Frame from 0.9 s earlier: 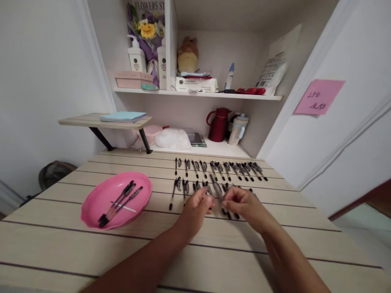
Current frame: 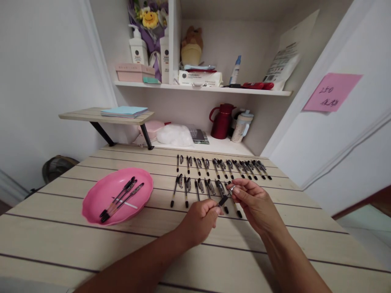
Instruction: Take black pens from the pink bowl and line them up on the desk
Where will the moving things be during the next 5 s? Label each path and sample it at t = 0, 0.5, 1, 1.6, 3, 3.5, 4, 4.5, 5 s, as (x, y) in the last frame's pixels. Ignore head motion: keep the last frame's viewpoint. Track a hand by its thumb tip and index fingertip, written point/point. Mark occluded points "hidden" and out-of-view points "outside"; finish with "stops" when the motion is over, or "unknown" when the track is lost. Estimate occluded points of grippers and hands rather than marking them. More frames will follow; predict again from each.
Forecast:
black pen: (222, 200) (221, 201) (220, 201) (221, 202) (222, 201) (221, 202) (221, 202) (220, 199) (214, 200)
black pen cap: (255, 191) (255, 191) (255, 191) (255, 191) (255, 191) (255, 191) (253, 179) (235, 184) (222, 191)
right hand: (234, 190)/(234, 182) (229, 194)/(228, 184) (229, 195)/(226, 183) (228, 196)/(229, 199) (228, 197)/(226, 193) (256, 180)/(256, 182) (248, 184)/(252, 185) (231, 190)/(232, 186) (218, 198)/(217, 192)

